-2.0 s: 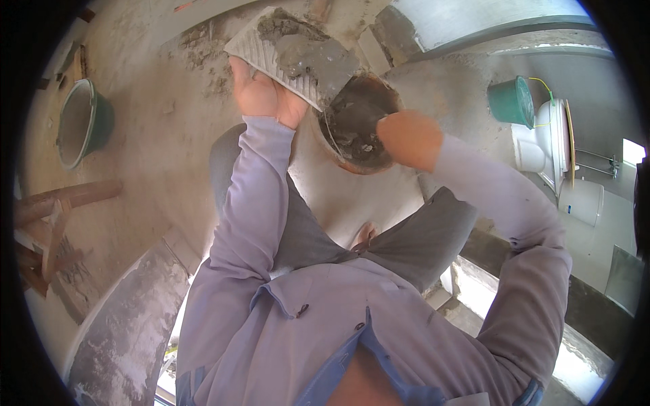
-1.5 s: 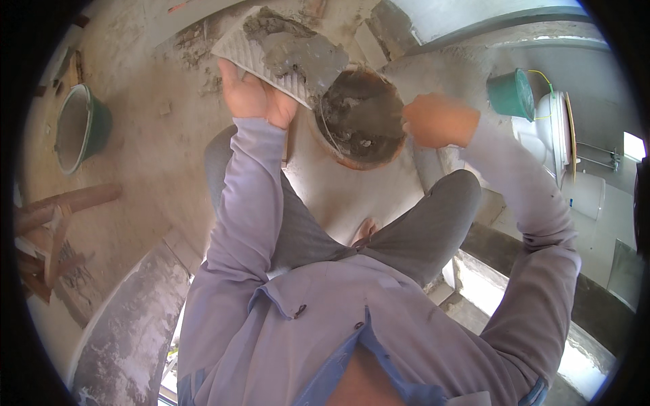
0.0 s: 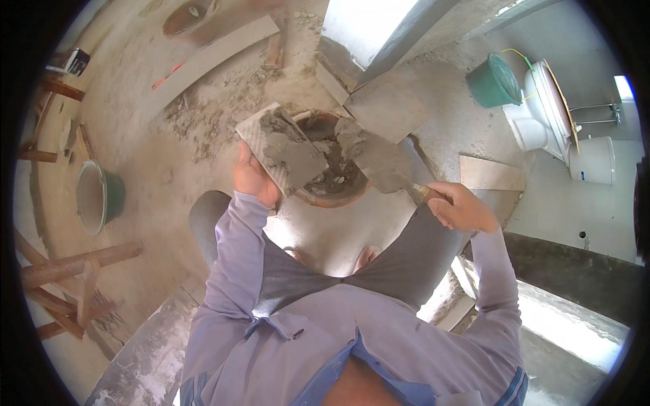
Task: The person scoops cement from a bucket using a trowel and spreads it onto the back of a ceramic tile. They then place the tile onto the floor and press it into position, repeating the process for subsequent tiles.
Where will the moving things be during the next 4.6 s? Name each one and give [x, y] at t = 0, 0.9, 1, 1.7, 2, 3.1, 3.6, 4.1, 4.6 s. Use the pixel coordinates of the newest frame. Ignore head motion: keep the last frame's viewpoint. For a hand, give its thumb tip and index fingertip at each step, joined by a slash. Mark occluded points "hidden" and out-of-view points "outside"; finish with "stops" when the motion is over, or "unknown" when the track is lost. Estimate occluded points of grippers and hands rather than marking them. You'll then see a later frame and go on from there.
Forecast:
ceramic tile with cement on its back: [281, 148] [339, 162] [340, 163] [299, 150] [304, 170] [256, 165] [251, 178] [244, 180] [238, 179]
trowel with wooden handle: [391, 171] [377, 157] [377, 158] [423, 165] [403, 159] [400, 160] [347, 159] [359, 175] [363, 176]
left hand: [241, 140]/[272, 127] [291, 135]/[338, 129] [288, 134]/[336, 127] [225, 125]/[291, 110] [250, 140]/[295, 124] [198, 167]/[239, 139] [211, 180]/[238, 156] [205, 185]/[229, 159] [202, 185]/[226, 160]
right hand: [430, 202]/[427, 206] [383, 200]/[390, 189] [383, 196]/[389, 192] [420, 206]/[430, 196] [473, 194]/[471, 178] [423, 209]/[424, 191] [375, 170]/[372, 164] [378, 163]/[389, 162] [383, 171]/[390, 166]

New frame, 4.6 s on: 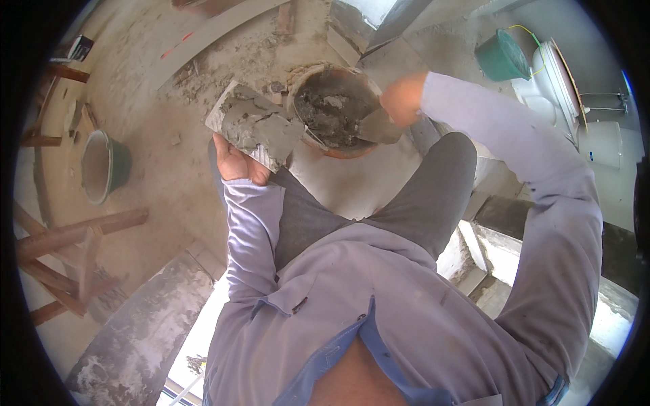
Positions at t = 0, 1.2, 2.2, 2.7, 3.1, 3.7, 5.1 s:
trowel with wooden handle: [380, 126] [356, 104] [359, 95] [359, 103] [343, 121] [345, 122] [350, 116]
right hand: [400, 120]/[406, 117] [379, 109]/[378, 109] [393, 109]/[394, 109] [394, 117]/[394, 117] [371, 130]/[372, 131] [370, 128]/[372, 128] [377, 125]/[378, 124]

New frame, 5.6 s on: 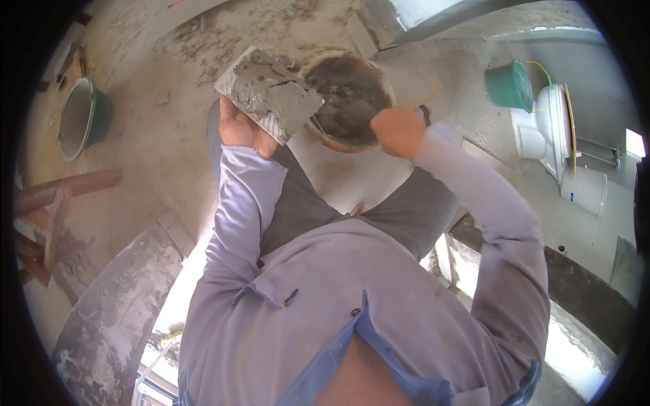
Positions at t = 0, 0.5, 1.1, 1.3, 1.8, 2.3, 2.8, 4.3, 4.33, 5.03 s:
ceramic tile with cement on its back: [268, 94] [269, 97] [270, 100] [267, 104] [322, 109] [374, 98] [372, 82] [490, 78] [488, 77] [441, 69]
trowel with wooden handle: [361, 117] [371, 113] [370, 121] [369, 123] [414, 114] [393, 108] [397, 97] [368, 113] stops
right hand: [392, 131]/[390, 132] [405, 127]/[403, 127] [405, 127]/[408, 125] [409, 133]/[401, 127] [429, 171]/[434, 149] [375, 149]/[393, 136] [390, 148]/[405, 141] [485, 122]/[483, 105] [484, 121]/[481, 104] [453, 95]/[444, 84]

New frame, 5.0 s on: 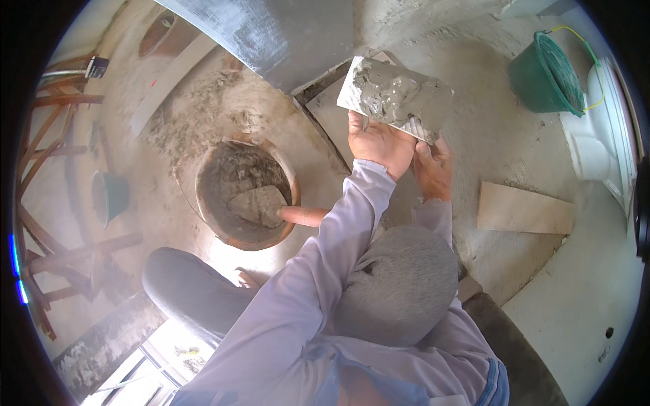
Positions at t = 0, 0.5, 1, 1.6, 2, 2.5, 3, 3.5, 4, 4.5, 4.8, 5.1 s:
ceramic tile with cement on its back: [396, 97] [383, 100] [366, 112] [374, 116] [382, 122] [374, 124] [360, 109] [348, 104] [343, 98] [338, 98] [336, 95] [339, 92]
orange cement bucket: [248, 194] [248, 194] [248, 194] [248, 194] [249, 191] [208, 188] [215, 191] stops
left hand: [349, 106]/[386, 83] [350, 115]/[375, 94] [347, 131]/[360, 112] [337, 154]/[351, 143] [304, 179]/[307, 170] [255, 174]/[257, 164] [338, 138]/[335, 129] [331, 132]/[324, 122] [324, 123]/[320, 116] [323, 118]/[310, 114] [319, 113]/[308, 114] [316, 111]/[295, 114]
right hand: [422, 141]/[417, 118] [421, 118]/[413, 109] [406, 121]/[400, 115] [416, 123]/[409, 117] [422, 130]/[417, 125] [409, 128]/[405, 124] [395, 107]/[386, 105] [378, 102]/[371, 100] [371, 91]/[366, 91] [366, 81]/[363, 84] [362, 76]/[362, 79] [358, 86]/[370, 77]

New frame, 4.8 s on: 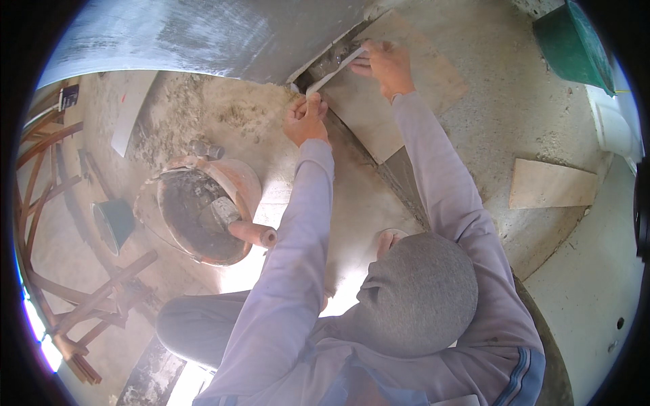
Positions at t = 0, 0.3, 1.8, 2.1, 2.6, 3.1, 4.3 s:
ceramic tile with cement on its back: [334, 70] [337, 66] [319, 65] [316, 70] [317, 69] [324, 68] [328, 74]
left hand: [317, 95]/[304, 97] [313, 93]/[288, 100] [293, 87]/[282, 91] [294, 83]/[285, 90] [308, 87]/[304, 91] [307, 78]/[320, 80] [297, 80]/[317, 75]
right hand: [364, 42]/[363, 47] [361, 55]/[372, 43] [351, 47]/[362, 41] [350, 47]/[365, 43] [352, 46]/[371, 38] [354, 45]/[369, 47] [344, 51]/[361, 45]

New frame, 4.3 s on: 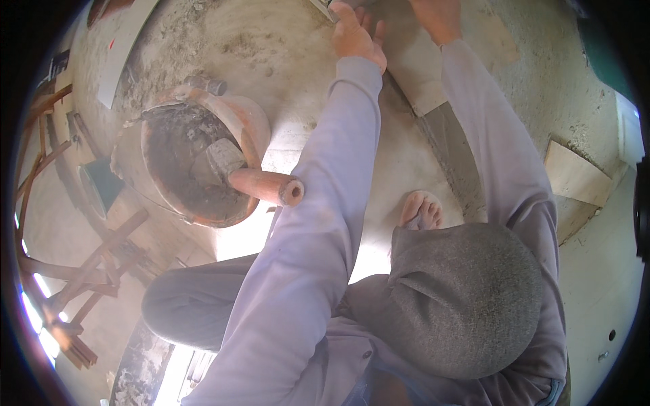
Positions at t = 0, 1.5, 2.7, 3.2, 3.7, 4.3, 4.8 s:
ceramic tile with cement on its back: [366, 5] outside hidden hidden hidden hidden [381, 7]
left hand: [328, 7]/[348, 8] [312, 12]/[343, 15] [358, 19]/[368, 18] [362, 19]/[368, 21] [358, 18]/[366, 19] [358, 19]/[367, 19] [342, 17]/[362, 15]
right hand: outside outside outside [441, 15]/[447, 2] [421, 4]/outside [416, 1]/outside [381, 6]/outside

